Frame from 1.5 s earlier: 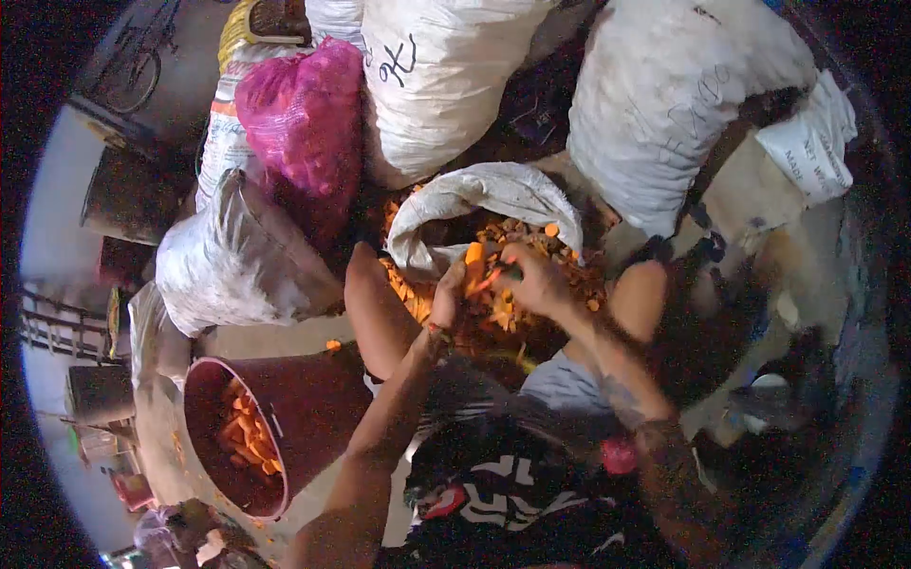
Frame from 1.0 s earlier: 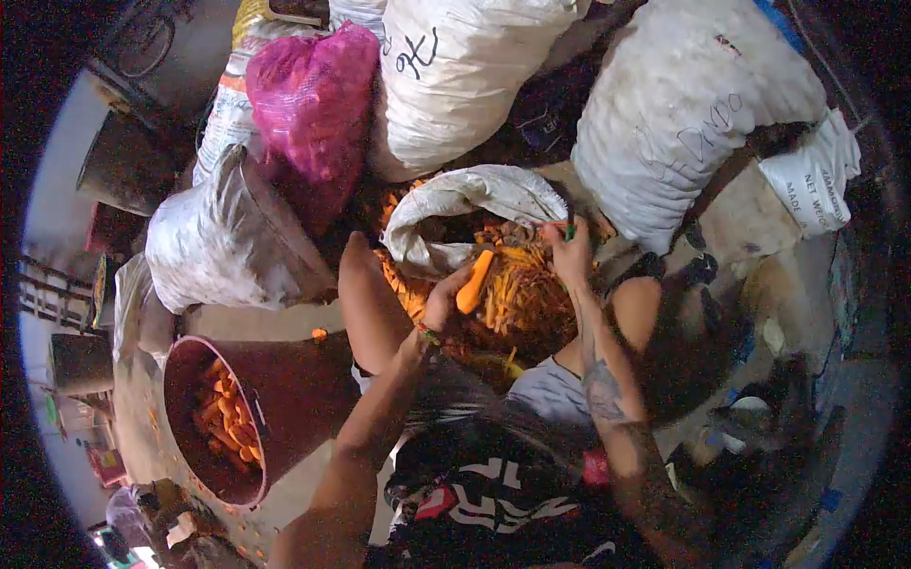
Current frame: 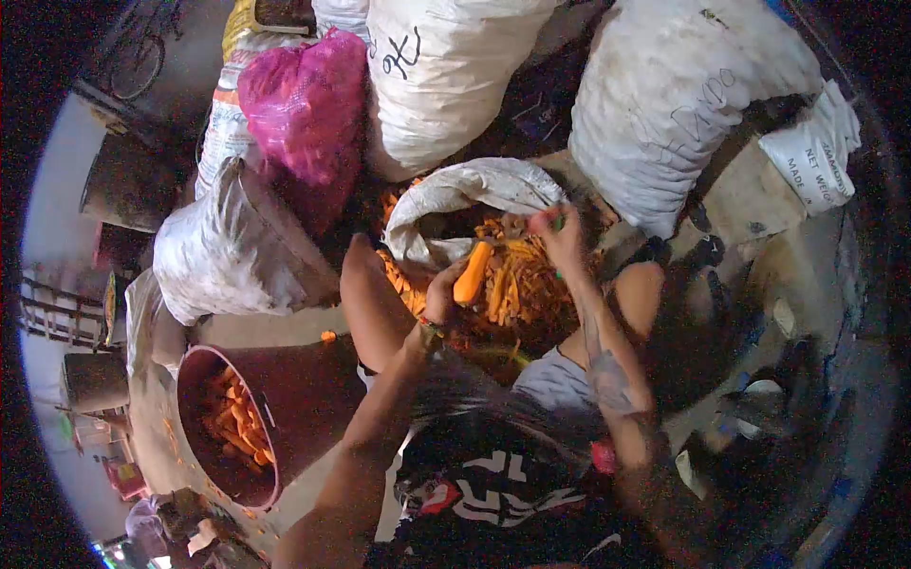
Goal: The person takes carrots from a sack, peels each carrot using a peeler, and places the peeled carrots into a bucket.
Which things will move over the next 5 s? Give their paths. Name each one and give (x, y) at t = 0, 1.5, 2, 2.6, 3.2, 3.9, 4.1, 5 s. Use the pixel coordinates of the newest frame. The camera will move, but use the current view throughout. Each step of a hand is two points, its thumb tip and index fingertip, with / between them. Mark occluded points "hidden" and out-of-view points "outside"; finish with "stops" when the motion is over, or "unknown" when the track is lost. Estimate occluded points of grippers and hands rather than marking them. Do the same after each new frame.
orange carrot: (471, 273) (481, 260) (473, 282) (474, 272) (479, 263) (444, 253) (281, 301) hidden
red and green peeler: (549, 222) (504, 269) (509, 260) (505, 262) (499, 268) (493, 293) (557, 248) (585, 221)
open white carrot sack: (471, 198) (471, 198) (471, 198) (471, 198) (471, 198) (471, 198) (471, 198) (500, 197)
left hand: (462, 266)/(479, 259) (466, 250)/(488, 249) (469, 264)/(486, 261) (468, 256)/(473, 245) (477, 261)/(471, 240) (428, 236)/(448, 232) (263, 303)/(275, 284) (426, 213)/(410, 179)
right hand: (524, 230)/(537, 220) (486, 279)/(497, 259) (492, 268)/(504, 252) (481, 283)/(504, 252) (478, 293)/(501, 244) (482, 294)/(491, 272) (547, 231)/(557, 222) (576, 226)/(592, 229)

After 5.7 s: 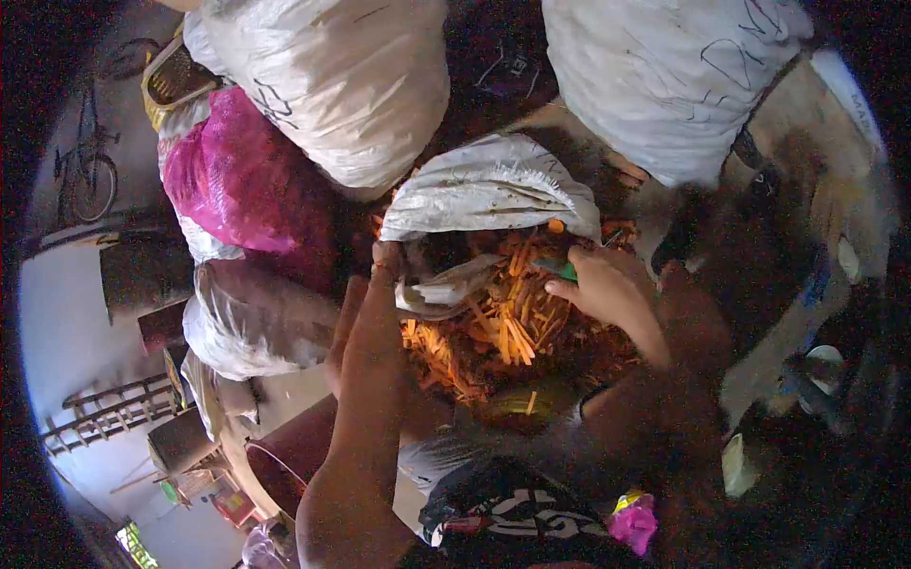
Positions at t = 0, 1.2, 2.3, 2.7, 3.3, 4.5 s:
thick orange carrot: hidden hidden (467, 358) (467, 368) (450, 370) (453, 375)
red and green peeler: (561, 269) (558, 254) (558, 367) (514, 363) (505, 287) (525, 280)
open white carrot sack: (477, 206) (458, 203) stops
left hand: (417, 243)/(389, 224) (505, 259)/(484, 242) (452, 395)/(455, 360) (456, 385)/(461, 358) (432, 366)/(455, 345) (442, 375)/(463, 353)
right hand: (548, 283)/(575, 267) (547, 274)/(581, 257) (488, 353)/(493, 315) (478, 353)/(491, 328) (482, 317)/(494, 275) (489, 319)/(508, 278)

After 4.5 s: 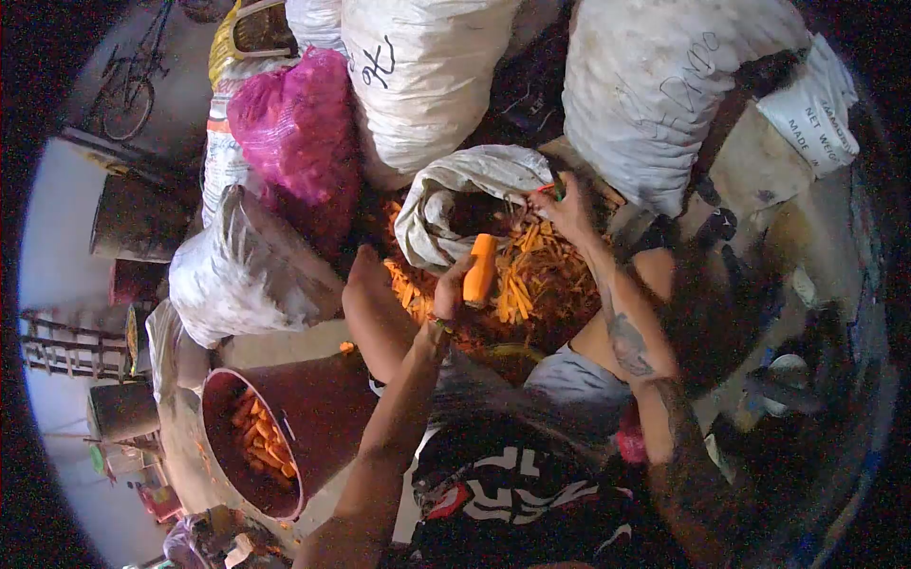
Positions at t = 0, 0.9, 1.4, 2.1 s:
red and green peeler: (549, 188) (543, 194) (494, 252) (511, 226)
right hand: (522, 210)/(535, 192) (527, 199)/(540, 188) (497, 256)/(505, 222) (506, 237)/(516, 206)

